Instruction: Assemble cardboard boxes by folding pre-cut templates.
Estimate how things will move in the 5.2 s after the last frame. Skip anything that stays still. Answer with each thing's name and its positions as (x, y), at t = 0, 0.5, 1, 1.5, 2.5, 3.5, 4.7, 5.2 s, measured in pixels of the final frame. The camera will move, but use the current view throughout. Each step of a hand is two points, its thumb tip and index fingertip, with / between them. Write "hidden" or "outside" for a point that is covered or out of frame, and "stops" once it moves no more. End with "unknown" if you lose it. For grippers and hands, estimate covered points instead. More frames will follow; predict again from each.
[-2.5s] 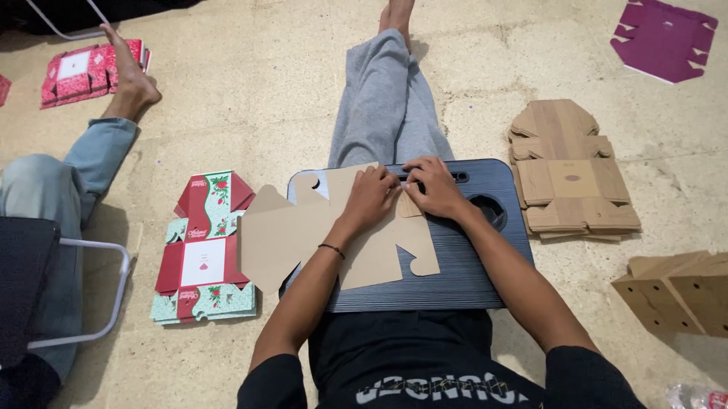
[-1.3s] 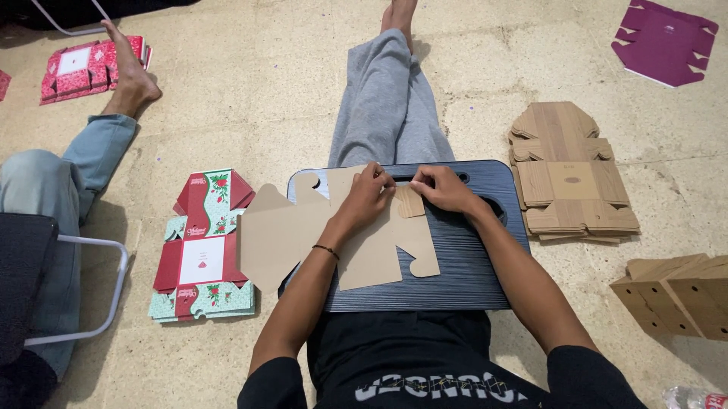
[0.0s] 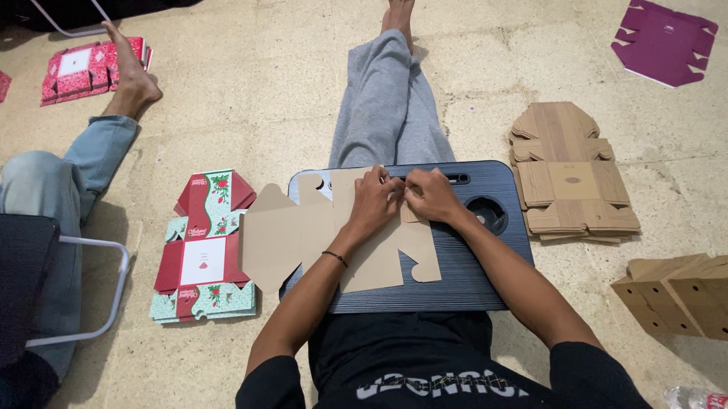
brown wood-grain cardboard box template: (341, 233) (340, 229) (368, 211) (366, 228) (373, 226) (368, 226) stops
left hand: (402, 192)/(400, 195) (372, 170)/(348, 150) (375, 186)/(366, 167) (387, 186)/(385, 184) (371, 194)/(377, 188) (386, 197)/(390, 189) (380, 192)/(384, 188) (393, 195)/(394, 196)
right hand: (405, 191)/(408, 190) (406, 178)/(401, 178) (441, 153)/(437, 157) (402, 185)/(407, 188) (405, 186)/(411, 186) (406, 187)/(408, 192) (410, 184)/(413, 186) (400, 192)/(404, 195)

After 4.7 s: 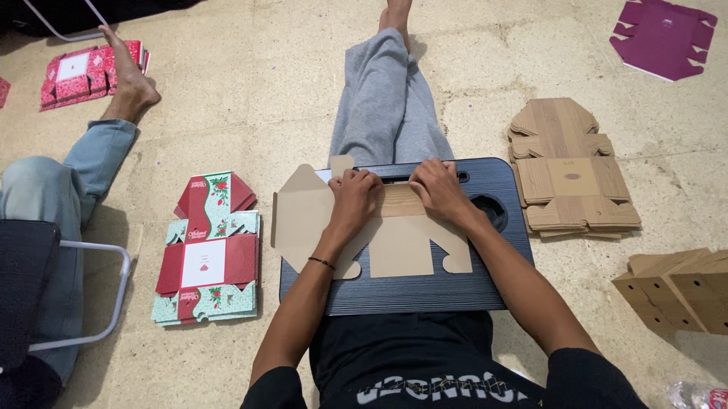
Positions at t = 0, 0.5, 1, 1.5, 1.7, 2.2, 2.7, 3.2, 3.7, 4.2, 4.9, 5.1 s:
brown wood-grain cardboard box template: (369, 225) (366, 230) (382, 221) (408, 216) (405, 218) (420, 222) (422, 223) (421, 222) (415, 216) (414, 215) (404, 215) (403, 215)
left hand: (378, 191)/(382, 187) (392, 194)/(393, 195) (370, 169)/(341, 148) (383, 196)/(379, 185) (386, 197)/(391, 183) (387, 200)/(391, 190) (382, 196)/(383, 193) (379, 194)/(382, 191) (377, 191)/(377, 188) (373, 191)/(376, 181) (367, 182)/(368, 181) (368, 184)/(368, 182)
right hand: (408, 183)/(412, 184) (398, 191)/(403, 193) (419, 181)/(419, 184) (426, 166)/(430, 170) (405, 183)/(412, 186) (394, 190)/(400, 193) (399, 189)/(408, 195) (400, 187)/(403, 190) (394, 180)/(400, 183) (389, 180)/(391, 181) (400, 187)/(396, 175) (403, 186)/(399, 176)

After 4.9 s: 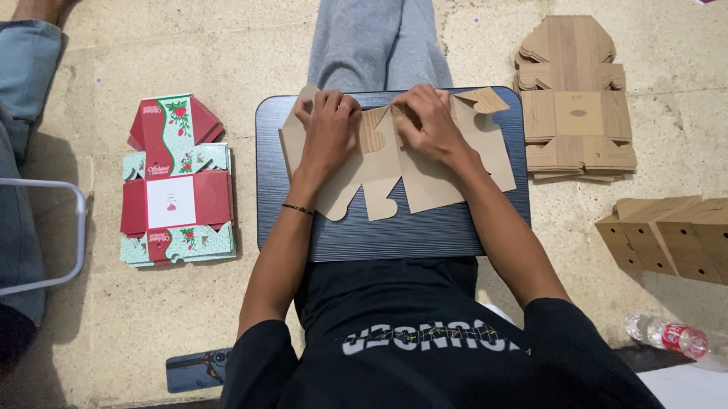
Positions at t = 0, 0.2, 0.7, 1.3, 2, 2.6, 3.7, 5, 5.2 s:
brown wood-grain cardboard box template: (398, 153) (397, 153) (406, 162) (413, 164) (426, 157) (443, 164) (453, 162) (341, 153) (341, 153)
left hand: (357, 112)/(358, 111) (358, 115)/(358, 112) (370, 128)/(372, 125) (372, 131)/(374, 127) (342, 101)/(335, 100) (365, 149)/(364, 133) (363, 135)/(362, 135) (279, 113)/(268, 93) (389, 180)/(385, 157)
right hand: (395, 120)/(391, 105) (399, 118)/(394, 106) (386, 120)/(392, 123) (384, 126)/(388, 129) (395, 116)/(397, 118) (386, 128)/(393, 128) (384, 127)/(390, 131) (432, 197)/(438, 170) (428, 194)/(445, 158)

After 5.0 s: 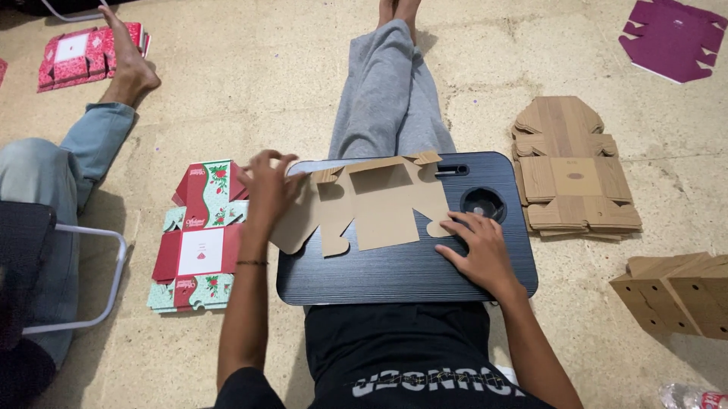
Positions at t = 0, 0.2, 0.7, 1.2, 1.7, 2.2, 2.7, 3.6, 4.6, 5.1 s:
brown wood-grain cardboard box template: (355, 208) (355, 207) (350, 222) (352, 226) (355, 227) (355, 226) (354, 227) (354, 231) (354, 250) (351, 254)
left hand: (304, 175)/(296, 160) (396, 230)/(392, 210) (417, 278)/(409, 235) (425, 280)/(424, 241) (426, 287)/(423, 242) (419, 279)/(417, 248) (420, 291)/(421, 249) (391, 291)/(398, 250) (386, 278)/(392, 273) (392, 271)/(391, 258)
right hand: (437, 247)/(441, 224) (433, 245)/(446, 213) (438, 247)/(434, 237) (437, 229)/(452, 208) (434, 237)/(452, 229) (448, 246)/(462, 237) (433, 246)/(449, 234) (421, 243)/(433, 211) (431, 253)/(444, 234) (403, 276)/(394, 262)

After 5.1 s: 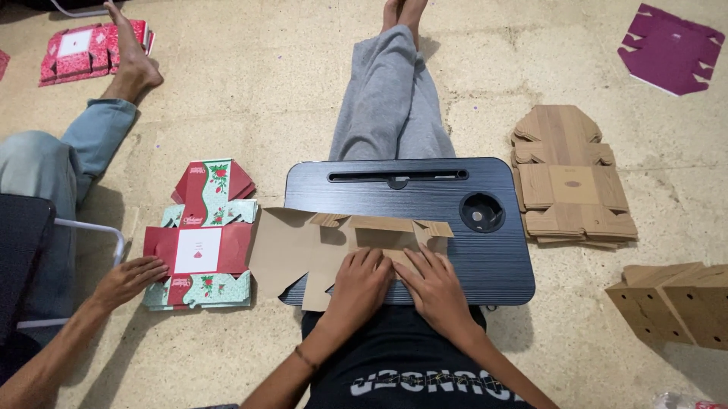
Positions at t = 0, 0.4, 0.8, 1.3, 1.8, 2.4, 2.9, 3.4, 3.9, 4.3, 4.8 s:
brown wood-grain cardboard box template: (350, 257) (358, 243) (357, 244) (362, 243) (364, 242) (363, 240) (365, 241) (363, 241) (364, 242) (369, 244) (369, 251)
left hand: (392, 274)/(391, 262) (410, 307)/(398, 253) (417, 305)/(396, 249) (416, 306)/(405, 254) (405, 309)/(397, 259) (399, 297)/(394, 261) (393, 298)/(392, 263) (358, 313)/(358, 265) (350, 303)/(352, 284) (346, 261)/(354, 253) (362, 303)/(359, 275)
right hand: (402, 280)/(393, 265) (395, 297)/(397, 261) (397, 295)/(399, 257) (400, 283)/(405, 253) (384, 292)/(399, 260) (376, 289)/(396, 262) (373, 297)/(395, 263) (403, 279)/(413, 264) (390, 261)/(396, 222) (380, 262)/(382, 246) (373, 301)/(360, 283)

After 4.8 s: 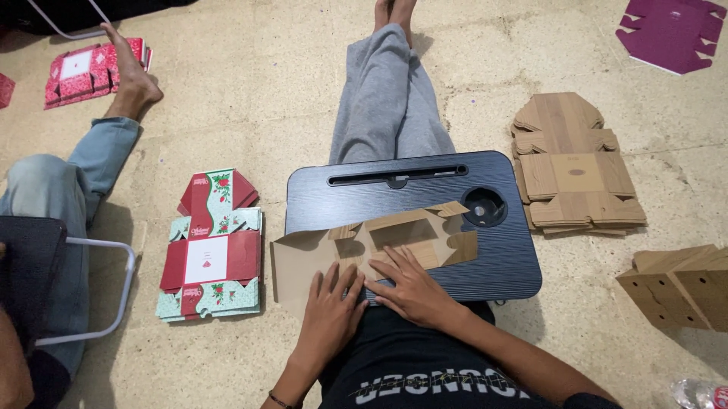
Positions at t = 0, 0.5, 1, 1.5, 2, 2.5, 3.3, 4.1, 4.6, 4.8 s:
brown wood-grain cardboard box template: (371, 249) (391, 241) (393, 240) (393, 238) (404, 233) (404, 232) (395, 228) (401, 236) (405, 236) (381, 228)
left hand: (367, 302)/(362, 273) (377, 292)/(375, 273) (370, 287)/(369, 268) (317, 276)/(325, 265) (347, 258)/(314, 225) (347, 271)/(323, 229) (367, 263)/(379, 260) (407, 259)/(409, 259) (414, 263)/(418, 263) (389, 248)/(393, 250)
right hand: (377, 299)/(363, 281) (394, 293)/(390, 273) (382, 293)/(383, 271) (377, 268)/(381, 252) (363, 276)/(348, 266) (365, 286)/(360, 269) (419, 256)/(416, 248) (415, 257)/(419, 259) (420, 256)/(420, 256) (456, 263)/(462, 238)

